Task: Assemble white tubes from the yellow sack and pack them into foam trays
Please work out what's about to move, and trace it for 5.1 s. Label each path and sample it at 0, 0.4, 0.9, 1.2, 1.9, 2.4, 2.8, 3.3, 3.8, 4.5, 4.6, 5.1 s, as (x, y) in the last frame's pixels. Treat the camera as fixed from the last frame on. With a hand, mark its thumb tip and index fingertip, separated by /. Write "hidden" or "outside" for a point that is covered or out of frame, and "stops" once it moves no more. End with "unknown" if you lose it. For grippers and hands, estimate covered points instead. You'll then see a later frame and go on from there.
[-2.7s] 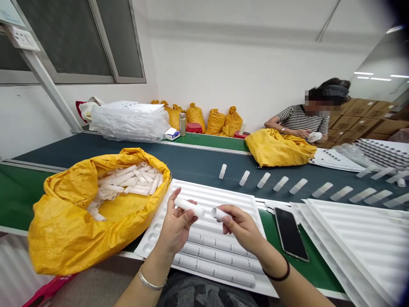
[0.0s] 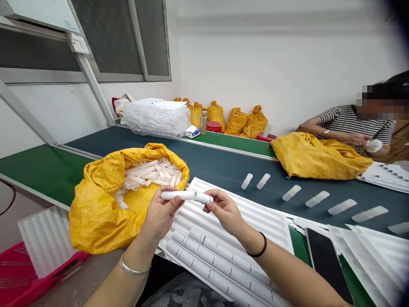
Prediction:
white tube sleeve: hidden hidden hidden hidden (233, 177) (245, 182) stops
white tube sleeve: hidden hidden hidden hidden (197, 236) (197, 236) (196, 228) (211, 203) (214, 207) (215, 221) (224, 197) (251, 178)
white inner tube: (178, 195) (190, 210) (195, 209) (199, 215) hidden hidden hidden hidden hidden hidden hidden hidden
white inner tube: hidden hidden hidden hidden hidden hidden (178, 188) (189, 205) (195, 211) (200, 223) hidden hidden
left hand: (178, 196)/(171, 189) (200, 212)/(200, 206) (200, 217)/(201, 204) (200, 222)/(205, 209) (174, 196)/(176, 186) unknown
right hand: (208, 203)/(205, 195) (219, 210)/(211, 201) (217, 204)/(212, 202) (216, 207)/(212, 212) (233, 182)/(233, 181) (227, 197)/(229, 196) (194, 232)/(193, 225) (220, 207)/(209, 197) (219, 209)/(215, 201) (210, 229)/(209, 219) (219, 204)/(219, 197) (248, 187)/(251, 183)

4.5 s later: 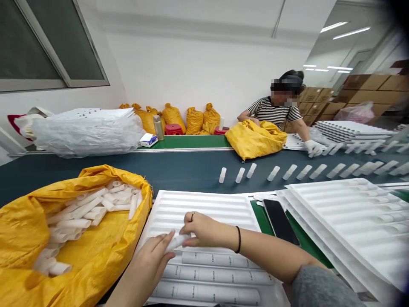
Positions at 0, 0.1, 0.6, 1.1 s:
white tube sleeve: (181, 240) (189, 206) (209, 177) (209, 177)
left hand: (169, 253)/(174, 233) (154, 240)/(150, 215) unknown
right hand: (184, 245)/(181, 234) (189, 212)/(187, 204) (212, 183)/(215, 179) (264, 251)/(255, 249)

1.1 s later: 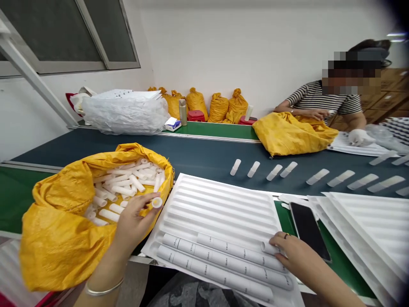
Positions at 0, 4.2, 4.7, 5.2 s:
white tube sleeve: (270, 248) (279, 170) stops

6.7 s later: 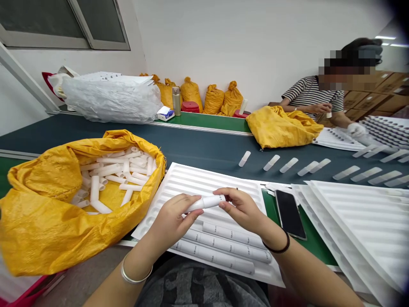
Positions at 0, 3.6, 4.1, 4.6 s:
white tube sleeve: (214, 201) (276, 158) stops
white tube sleeve: hidden (228, 177) (240, 159) (264, 161)
right hand: (219, 202)/(214, 193) (214, 180)/(216, 174) (232, 167)/(235, 165) (236, 237)/(232, 237)

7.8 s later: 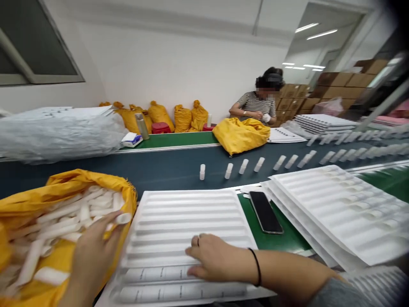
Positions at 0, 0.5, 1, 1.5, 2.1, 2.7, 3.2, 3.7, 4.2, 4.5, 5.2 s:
white tube sleeve: (192, 272) (188, 235) (164, 240) (123, 273) (166, 224) (178, 188) stops
white tube sleeve: hidden (172, 277) (172, 277) (172, 277) (172, 277) (172, 277) (170, 227) (169, 233) (171, 233) (171, 230) (169, 234)
white inner tube: hidden (152, 220) (170, 232) (171, 242) hidden hidden hidden hidden hidden hidden hidden
white inner tube: hidden hidden hidden hidden hidden (99, 222) (149, 231) (151, 245) (160, 239) (160, 236) (160, 244)
right hand: (189, 269)/(189, 253) (194, 239)/(191, 230) (202, 221)/(189, 212) (196, 233)/(186, 223) (187, 217)/(185, 211) (185, 214)/(189, 219) (175, 233)/(172, 224) (182, 232)/(169, 226) (179, 228)/(174, 226) (179, 223)/(174, 222) (174, 223)/(178, 231)

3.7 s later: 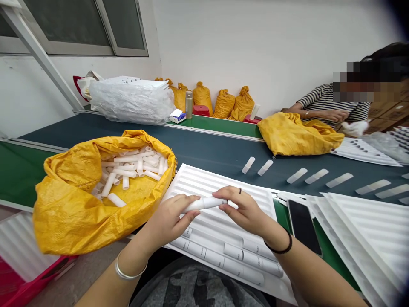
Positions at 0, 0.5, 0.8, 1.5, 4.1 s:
left hand: (196, 212)/(201, 199) (194, 211)/(202, 197) (195, 210)/(200, 196) (198, 212)/(203, 200) (176, 177)/(174, 174)
right hand: (222, 206)/(213, 196) (219, 201)/(212, 199) (219, 198)/(211, 195) (215, 196)/(214, 204) unknown

